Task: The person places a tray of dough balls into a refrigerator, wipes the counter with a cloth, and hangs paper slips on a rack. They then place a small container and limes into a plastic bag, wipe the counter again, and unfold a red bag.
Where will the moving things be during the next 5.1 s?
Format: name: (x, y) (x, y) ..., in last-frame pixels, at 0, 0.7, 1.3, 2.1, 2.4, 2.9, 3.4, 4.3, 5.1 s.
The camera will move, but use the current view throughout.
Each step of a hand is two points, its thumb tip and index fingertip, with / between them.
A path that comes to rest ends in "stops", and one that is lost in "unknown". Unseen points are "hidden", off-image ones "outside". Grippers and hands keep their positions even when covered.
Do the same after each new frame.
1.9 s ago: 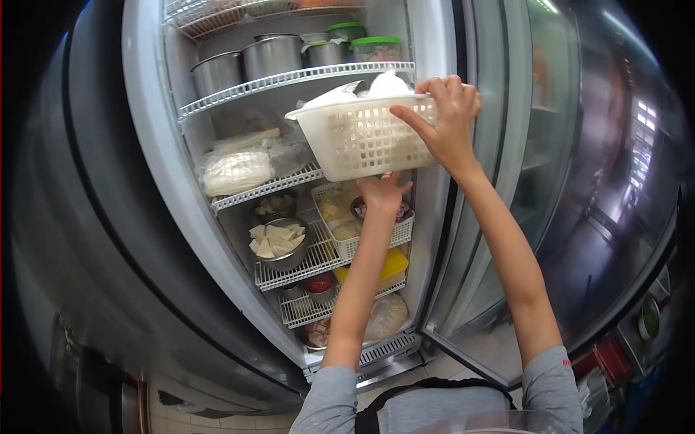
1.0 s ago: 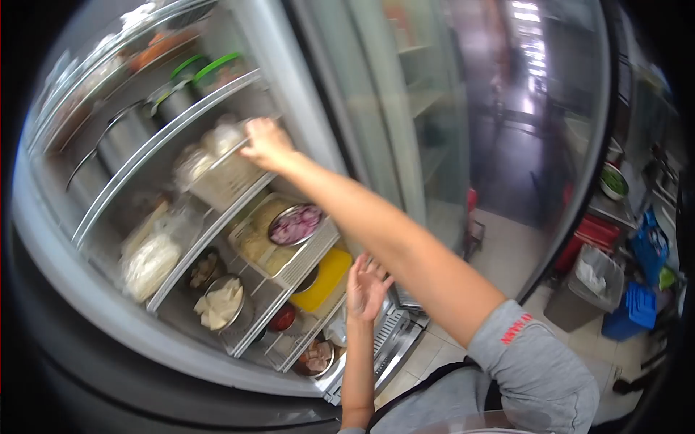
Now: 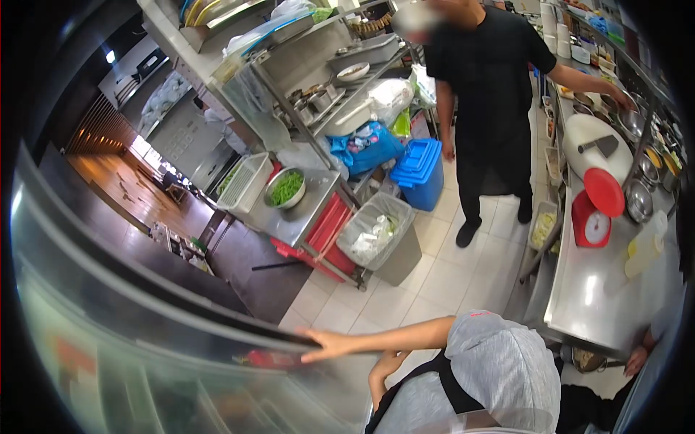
glass refrigerator door: (152, 347) (176, 315) hidden hidden hidden hidden hidden hidden hidden
left hand: (410, 349)/(407, 339) (400, 311)/(397, 312) (432, 230)/(427, 234) (456, 169)/(452, 176) (475, 131)/(473, 136) (477, 98)/(475, 102) (459, 41)/(456, 41) (421, 31)/(421, 34) (412, 19)/(408, 22)
right hand: (305, 361)/(296, 331) (335, 322)/(325, 333) (419, 218)/(411, 240) (512, 155)/(515, 157) (548, 166)/(549, 172) (514, 95)/(514, 98) (512, 80)/(515, 84) (438, 27)/(437, 28) (396, 1)/outside

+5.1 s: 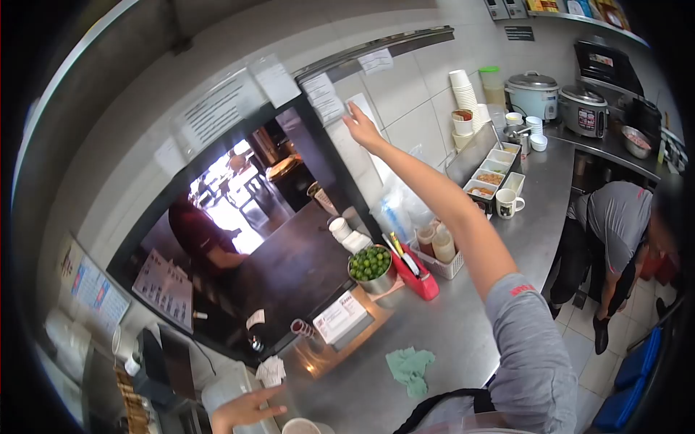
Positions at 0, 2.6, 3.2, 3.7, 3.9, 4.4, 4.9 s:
white paper order slip: (324, 98) hidden hidden (372, 85) (374, 84) (326, 92) (318, 87)

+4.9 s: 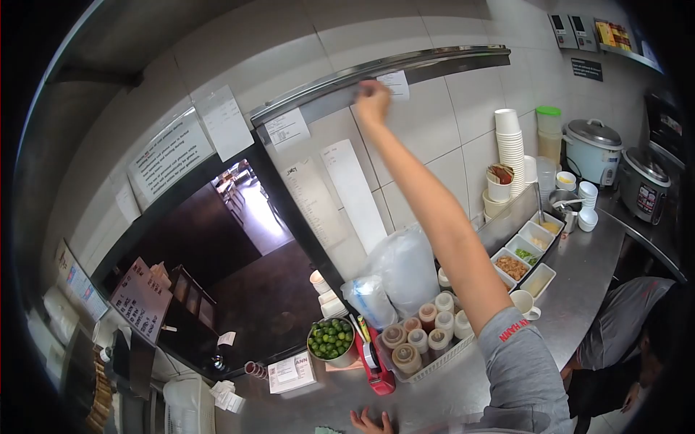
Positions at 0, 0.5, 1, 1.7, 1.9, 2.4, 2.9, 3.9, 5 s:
green cloth: (329, 431) (329, 431) (329, 431) (329, 431) outside outside outside outside outside
white paper order slip: (394, 87) (382, 114) (319, 112) (315, 118) stops
curled printed order slip: hidden hidden hidden (105, 355) (105, 355) (105, 355) (143, 387) outside (344, 101)
left hand: (384, 412)/(361, 409) (386, 411)/(367, 407) (388, 413)/(378, 410) outside outside outside (109, 352)/(102, 352) outside outside
right hand: (358, 94)/(359, 88) (394, 122)/(388, 112) (325, 113)/(324, 97) (303, 426)/(298, 413) outside (238, 433)/outside outside outside (354, 97)/(353, 89)

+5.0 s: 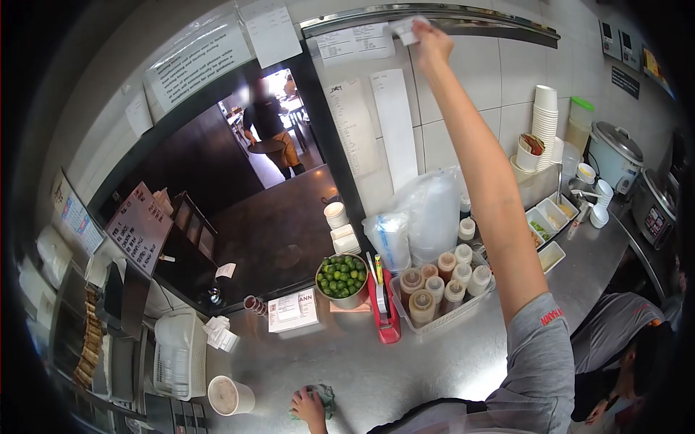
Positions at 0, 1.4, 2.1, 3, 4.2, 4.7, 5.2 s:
green cloth: (316, 400) (367, 367) hidden outside (407, 380) stops
curled printed order slip: (407, 30) (389, 39) hidden hidden hidden hidden hidden
white lidded paper food tub: (228, 396) (228, 396) (261, 371) (281, 360) stops
small cup of dark sauce: (251, 303) (251, 303) (251, 303) (251, 303) (262, 400) (344, 374) (345, 368)
small cup of dark sauce: (260, 308) (260, 308) (260, 308) (260, 308) (266, 407) (345, 380) (348, 373)
left hand: (320, 394)/(307, 389) (253, 394)/(230, 387) (252, 383)/(240, 378) (217, 390)/(215, 383) (275, 404)/(258, 393) (355, 388)/(340, 372) (333, 391)/(293, 372)
right hand: (415, 31)/(416, 22) (370, 373)/(361, 353) (274, 422)/(265, 407) outside (381, 225)/(383, 212) (386, 196)/(389, 194) (372, 155)/(376, 155)

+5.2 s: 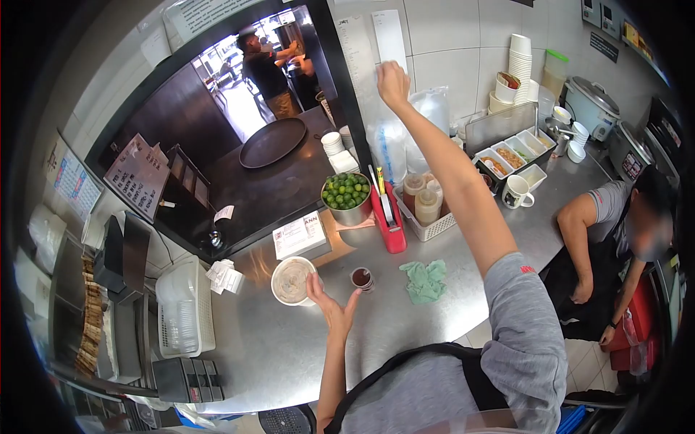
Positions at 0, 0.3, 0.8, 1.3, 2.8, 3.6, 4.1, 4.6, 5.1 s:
small cup of dark sauce: (362, 277) (362, 277) (362, 277) (362, 277) (362, 277) (367, 325) (372, 322) stops
small clear plastic bag: (389, 136) (311, 215) (352, 332) (355, 353) (370, 345) (362, 328) stops
left hand: (358, 289)/(317, 273) (303, 264)/(326, 247) (340, 331)/(336, 321) (333, 348)/(342, 350) (374, 362)/(358, 356) (364, 340)/(356, 320) (361, 346)/(353, 325) (352, 333)/(352, 325) (352, 335)/(354, 322)
right hand: (377, 70)/(380, 72) (349, 274)/(341, 270) (375, 342)/(364, 329) (361, 333)/(361, 337) (394, 343)/(392, 345) (374, 333)/(370, 323) (374, 327)/(373, 319) (370, 333)/(362, 321) (377, 324)/(369, 314)

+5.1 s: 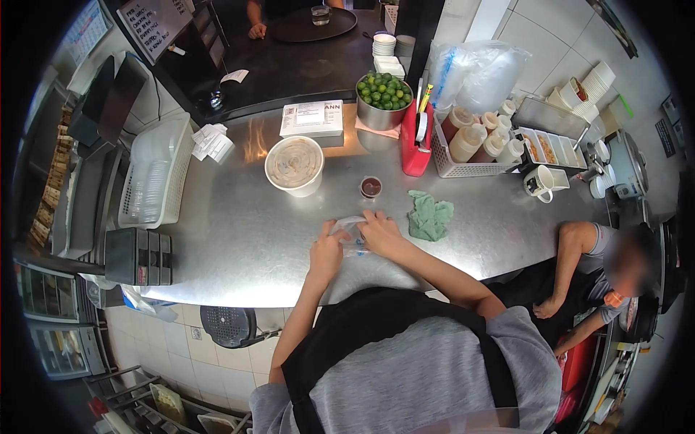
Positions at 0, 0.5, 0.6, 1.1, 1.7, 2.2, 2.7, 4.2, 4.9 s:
small cup of dark sauce: (368, 235) (369, 233) (369, 233) (370, 232) (371, 230) (377, 220) (375, 217) (375, 217) hidden
small cup of dark sauce: (371, 188) (369, 189) (368, 188) (345, 236) (354, 240) (354, 226) (356, 221) hidden hidden
small clear plastic bag: (352, 235) (357, 237) (356, 238) (343, 233) (363, 233) (370, 215) (370, 210) (370, 220) (369, 221)
small green lime: hidden hidden hidden hidden hidden hidden (386, 90) (357, 225) hidden
small green lime: hidden hidden hidden hidden hidden hidden hidden (374, 106) (371, 223)
left hand: (339, 245)/(347, 232) (339, 250)/(340, 229) (339, 250)/(339, 229) (332, 250)/(334, 225) (345, 248)/(358, 220) (342, 236)/(356, 213) (353, 232)/(358, 216) (360, 245)/(347, 205) (365, 237)/(361, 201)
right hand: (368, 242)/(363, 229) (374, 201)/(373, 187) (373, 201)/(373, 187) (352, 245)/(345, 237) (382, 225)/(376, 220) (395, 208)/(383, 201) (384, 98)/(385, 87) (373, 118)/(372, 114) (374, 227)/(378, 217)

